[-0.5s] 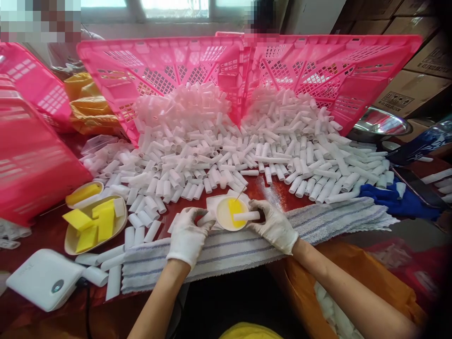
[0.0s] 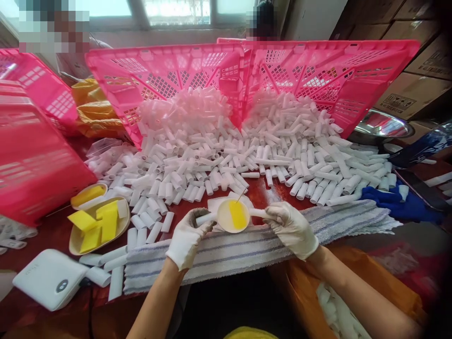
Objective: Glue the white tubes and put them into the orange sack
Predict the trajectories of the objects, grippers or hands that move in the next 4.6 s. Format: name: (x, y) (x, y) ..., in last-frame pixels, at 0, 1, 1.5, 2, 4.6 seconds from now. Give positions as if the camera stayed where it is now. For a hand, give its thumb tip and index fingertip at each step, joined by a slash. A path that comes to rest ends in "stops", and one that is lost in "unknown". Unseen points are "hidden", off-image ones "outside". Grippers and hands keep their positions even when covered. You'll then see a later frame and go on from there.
white tube: (206, 218) (232, 236) hidden hidden hidden
white tube: (260, 214) (254, 230) (264, 242) (306, 262) hidden
left hand: (215, 219)/(207, 212) (239, 228)/(238, 236) (249, 227)/(253, 239) (292, 239)/(292, 261) (191, 219)/(192, 211)
right hand: (262, 218)/(261, 213) (264, 221)/(258, 222) (274, 222)/(271, 237) (307, 263)/(297, 257) (280, 201)/(273, 189)

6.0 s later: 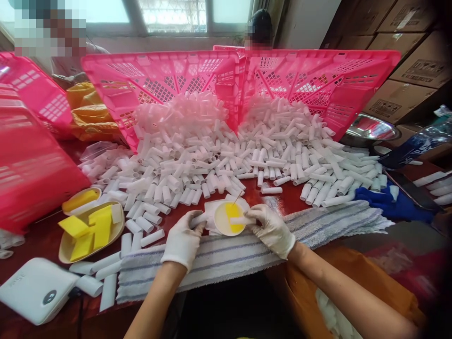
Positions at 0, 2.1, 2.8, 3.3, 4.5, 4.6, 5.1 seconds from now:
white tube: (153, 237) hidden (192, 218) (195, 219) hidden hidden hidden
white tube: (271, 190) hidden (240, 214) (241, 220) (255, 260) (266, 260) (287, 261)
left hand: (205, 220)/(202, 212) (179, 223)/(179, 213) (198, 219)/(197, 211) (200, 221)/(200, 217) (239, 236)/(246, 248) (251, 241)/(257, 251) (269, 244)/(271, 253)

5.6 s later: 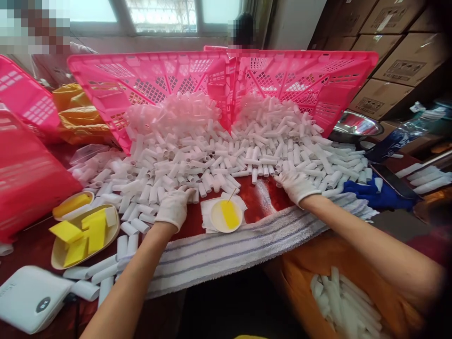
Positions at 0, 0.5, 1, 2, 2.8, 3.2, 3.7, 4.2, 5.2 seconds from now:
white tube: hidden (192, 205) (190, 222) (211, 229) hidden hidden hidden hidden hidden
white tube: (280, 178) (244, 205) (236, 212) (243, 221) (304, 273) hidden hidden hidden hidden
white tube: hidden hidden (188, 197) (188, 197) (188, 197) (191, 197) (198, 206) (198, 211) (211, 229)
white tube: hidden (283, 187) (283, 187) (283, 187) (283, 187) (257, 195) (233, 202) (231, 211) (246, 223)
right hand: (282, 176)/(280, 178) (251, 199)/(245, 199) (243, 214)/(237, 209) (248, 220)/(246, 215) (294, 241)/(304, 251) unknown

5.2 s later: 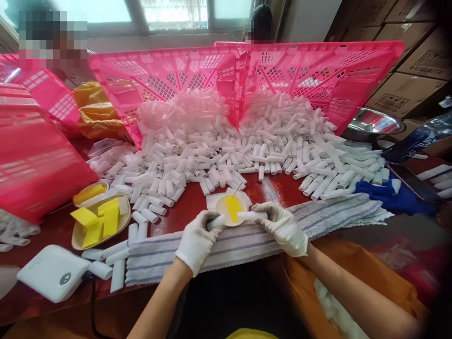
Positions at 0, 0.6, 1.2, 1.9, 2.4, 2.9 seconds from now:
white tube: (216, 221) (242, 231) hidden hidden hidden hidden
white tube: (251, 216) (262, 223) (289, 253) hidden hidden hidden
white tube: hidden hidden hidden (207, 191) (199, 204) (209, 204)
white tube: hidden hidden hidden hidden (263, 194) (239, 205)
left hand: (225, 224)/(219, 218) (246, 232)/(246, 235) (278, 243)/(280, 253) (206, 193)/(209, 187) (202, 205)/(200, 199) (210, 208)/(208, 200)
right hand: (253, 219)/(254, 212) (266, 209)/(263, 215) (292, 232)/(287, 247) unknown

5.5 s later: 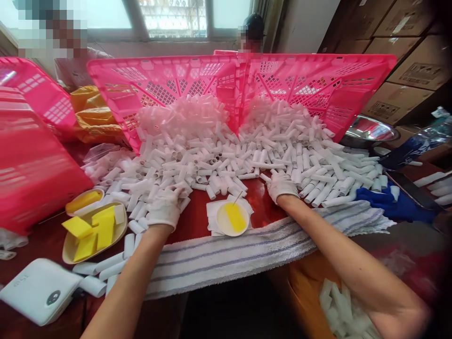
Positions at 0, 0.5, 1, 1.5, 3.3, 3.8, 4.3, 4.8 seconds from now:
white tube: (184, 204) (201, 214) (209, 222) (204, 225) hidden hidden hidden hidden
white tube: (266, 178) (240, 207) (243, 218) (244, 222) hidden hidden hidden hidden
white tube: hidden hidden hidden (194, 213) hidden (206, 210) (211, 209) (211, 215)
white tube: hidden (271, 180) (271, 180) (271, 180) (271, 180) (257, 194) (241, 211) (244, 220)
left hand: (186, 198)/(187, 193) (208, 215)/(201, 209) (208, 223)/(207, 217) (206, 227)/(203, 218) (200, 218)/(206, 209) (208, 213)/(206, 205) (211, 214)/(210, 205) (212, 219)/(210, 209)
right hand: (266, 180)/(272, 176) (247, 209)/(242, 207) (248, 221)/(242, 214) (248, 225)/(244, 220) (303, 221)/(311, 226) unknown

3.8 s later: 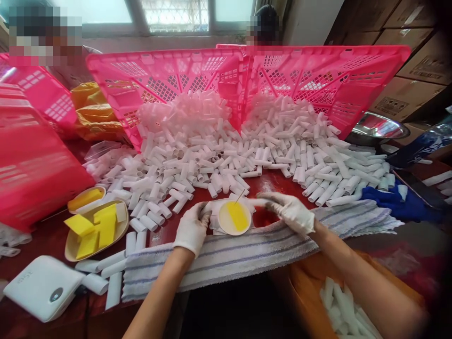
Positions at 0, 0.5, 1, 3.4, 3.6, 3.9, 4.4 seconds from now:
white tube: (260, 193) (243, 210) (246, 220) hidden hidden hidden hidden
white tube: hidden hidden hidden (203, 201) (208, 209) stops
white tube: hidden hidden hidden hidden (277, 181) (266, 193) (254, 214)

